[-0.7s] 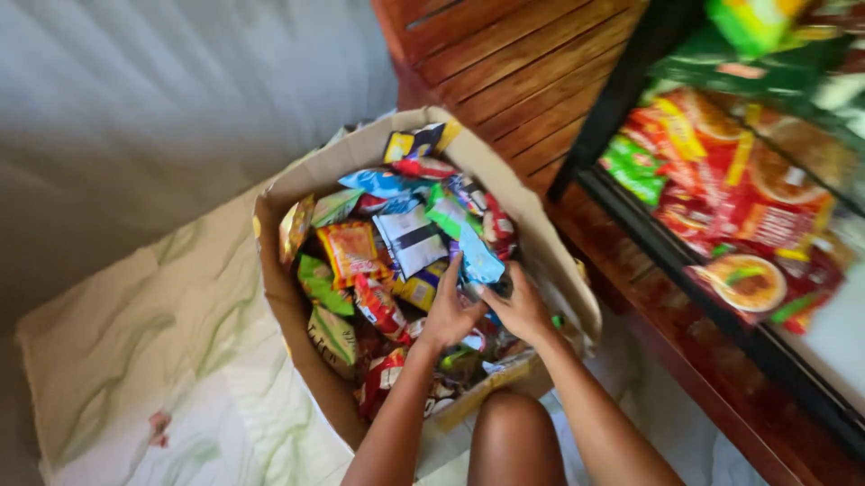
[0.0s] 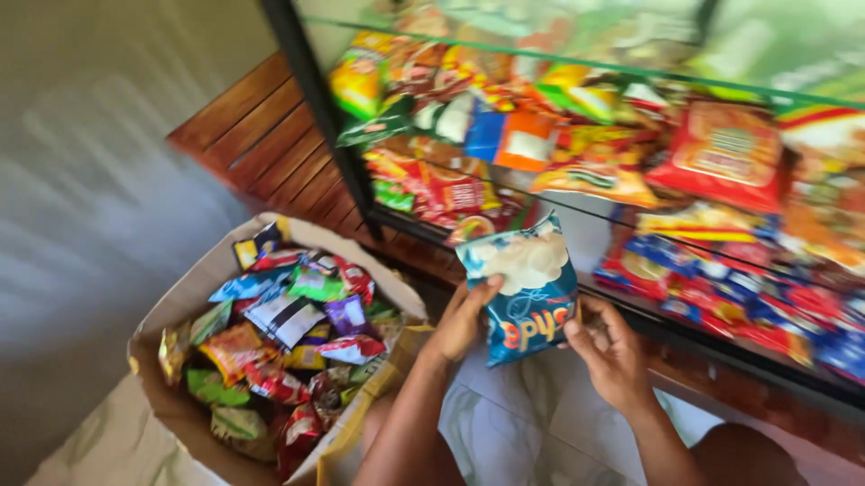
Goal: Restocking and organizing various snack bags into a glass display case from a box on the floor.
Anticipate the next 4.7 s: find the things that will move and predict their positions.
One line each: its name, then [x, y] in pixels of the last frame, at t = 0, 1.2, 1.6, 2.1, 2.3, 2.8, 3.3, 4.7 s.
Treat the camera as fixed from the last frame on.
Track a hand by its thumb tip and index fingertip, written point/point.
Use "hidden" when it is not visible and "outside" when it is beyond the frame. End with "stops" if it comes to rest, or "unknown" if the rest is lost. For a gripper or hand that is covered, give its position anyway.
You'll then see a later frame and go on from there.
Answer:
teal Fishda snack bag: [522, 289] [613, 290] [620, 298] [606, 317] [603, 324] [647, 183] [626, 113] hidden
left hand: [500, 282]/[517, 270] [551, 240]/[559, 215] [564, 248]/[561, 226] [543, 276]/[569, 249] [557, 275]/[563, 257] [615, 214]/[576, 163] [599, 140]/[586, 97] [361, 325]/[344, 318]
right hand: [573, 323]/[573, 297] [663, 373]/[711, 339] [657, 387]/[672, 363] [622, 417]/[612, 398] [625, 418]/[646, 393] [647, 255]/[675, 216] [616, 167]/[644, 119] [358, 361]/[357, 348]

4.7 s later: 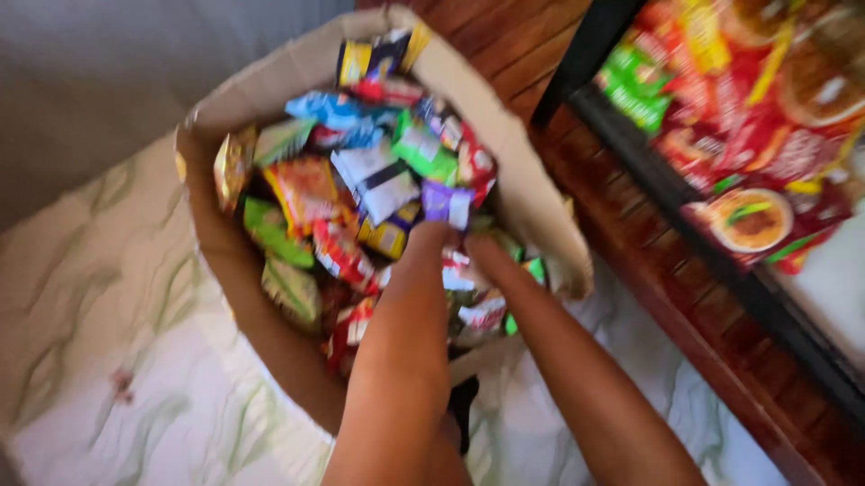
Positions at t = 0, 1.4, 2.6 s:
red Oishi snack bag: [454, 271] hidden outside
right hand: [454, 270]/[456, 252] outside outside

